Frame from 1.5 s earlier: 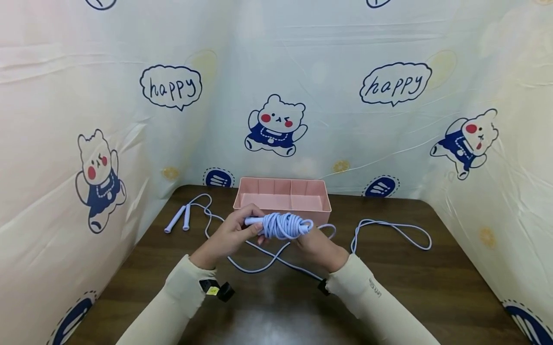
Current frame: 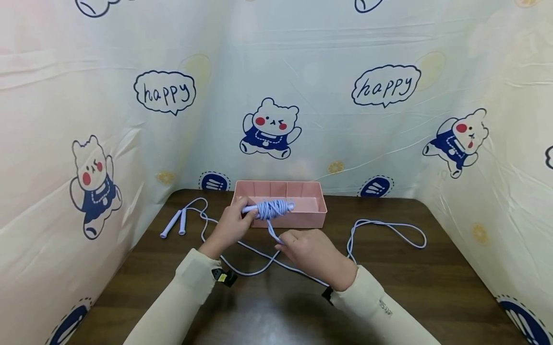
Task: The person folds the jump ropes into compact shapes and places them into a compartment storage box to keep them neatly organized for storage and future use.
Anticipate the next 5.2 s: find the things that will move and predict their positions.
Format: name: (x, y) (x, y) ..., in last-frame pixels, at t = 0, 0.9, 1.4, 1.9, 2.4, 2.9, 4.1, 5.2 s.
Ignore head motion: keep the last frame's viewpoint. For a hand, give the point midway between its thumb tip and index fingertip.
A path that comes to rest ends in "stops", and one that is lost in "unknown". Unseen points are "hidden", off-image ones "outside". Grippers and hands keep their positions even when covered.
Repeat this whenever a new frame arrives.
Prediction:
light blue jump rope: (271, 209) (283, 242) (281, 238) (277, 220) (271, 209) (270, 206) (275, 210) (282, 205)
left hand: (249, 210) (258, 238) (257, 234) (252, 220) (248, 215) (247, 213) (257, 223) (267, 225)
right hand: (272, 247) (282, 220) (278, 221) (278, 226) (275, 232) (274, 227) (272, 218) (275, 204)

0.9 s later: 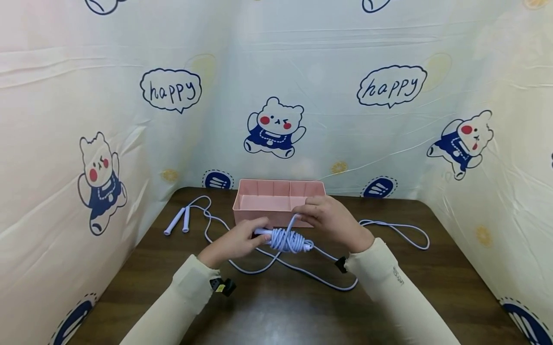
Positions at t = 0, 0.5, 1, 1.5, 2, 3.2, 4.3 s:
light blue jump rope: (287, 241) (285, 237) (281, 219) (276, 208) (274, 205) (279, 209) (286, 204)
left hand: (263, 237) (262, 233) (256, 219) (252, 213) (251, 212) (261, 222) (271, 224)
right hand: (286, 219) (282, 220) (282, 225) (279, 231) (278, 225) (277, 216) (279, 203)

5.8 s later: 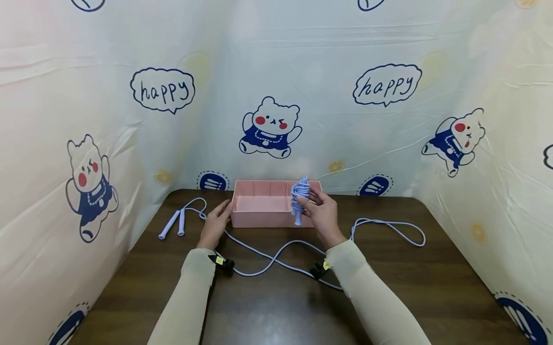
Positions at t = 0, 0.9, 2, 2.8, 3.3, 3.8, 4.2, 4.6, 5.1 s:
light blue jump rope: (300, 196) (300, 184) (298, 186) (295, 195) (294, 200) stops
right hand: (294, 192) (294, 178) (291, 181) (285, 192) (285, 198) stops

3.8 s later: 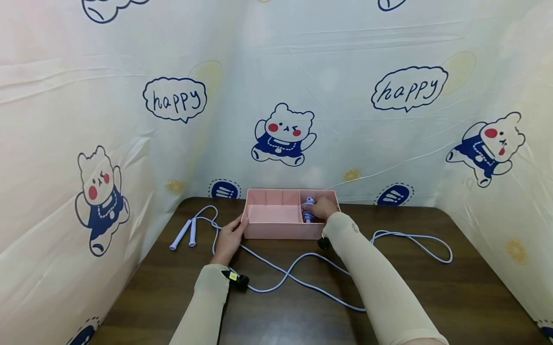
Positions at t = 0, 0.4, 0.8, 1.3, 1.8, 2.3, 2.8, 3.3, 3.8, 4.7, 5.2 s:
right hand: (300, 208) (299, 207) (301, 208) (301, 207) (301, 206) (303, 199) (307, 209) (303, 205) (306, 196) (329, 203) (337, 218)

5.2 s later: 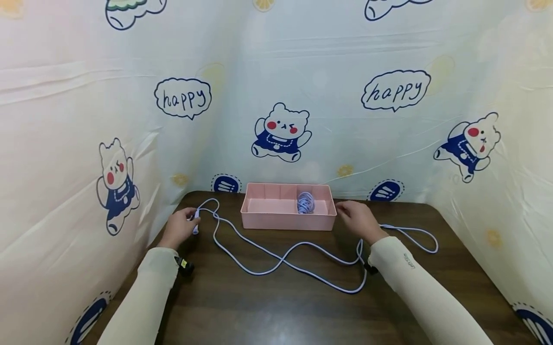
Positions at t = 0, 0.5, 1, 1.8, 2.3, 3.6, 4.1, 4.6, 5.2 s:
light blue jump rope: (283, 259) (284, 259) (283, 260) (284, 263) (283, 264) (277, 246) (277, 247) (277, 242) (280, 241)
left hand: (190, 213) (185, 217) (180, 225) (208, 201) (237, 210) (273, 256) (269, 256) (268, 252) (274, 252)
right hand: (329, 209) (330, 223) (328, 227) (312, 213) (299, 200) (286, 231) (285, 242) (281, 231) (289, 219)

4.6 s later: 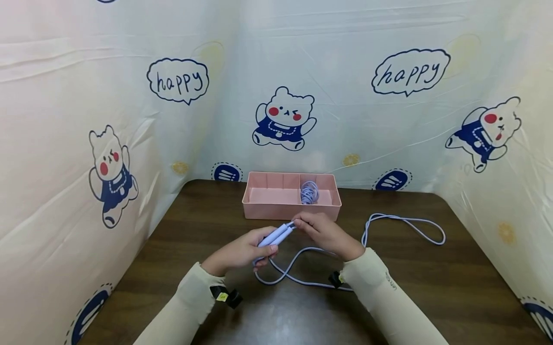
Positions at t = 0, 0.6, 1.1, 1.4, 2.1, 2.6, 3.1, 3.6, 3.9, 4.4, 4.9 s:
light blue jump rope: (279, 236) (284, 235) (285, 228) (283, 228) (255, 192) (273, 206) (282, 215) (279, 222) (274, 230) (290, 236) (281, 223)
left hand: (271, 248) (277, 248) (273, 243) (270, 242) (246, 200) (270, 215) (276, 229) (278, 228) (278, 231) (273, 246) (266, 228)
right hand: (284, 226) (293, 214) (316, 205) (325, 198) (306, 198) (293, 225) (283, 231) (272, 230) (270, 229) (277, 221) (278, 229)

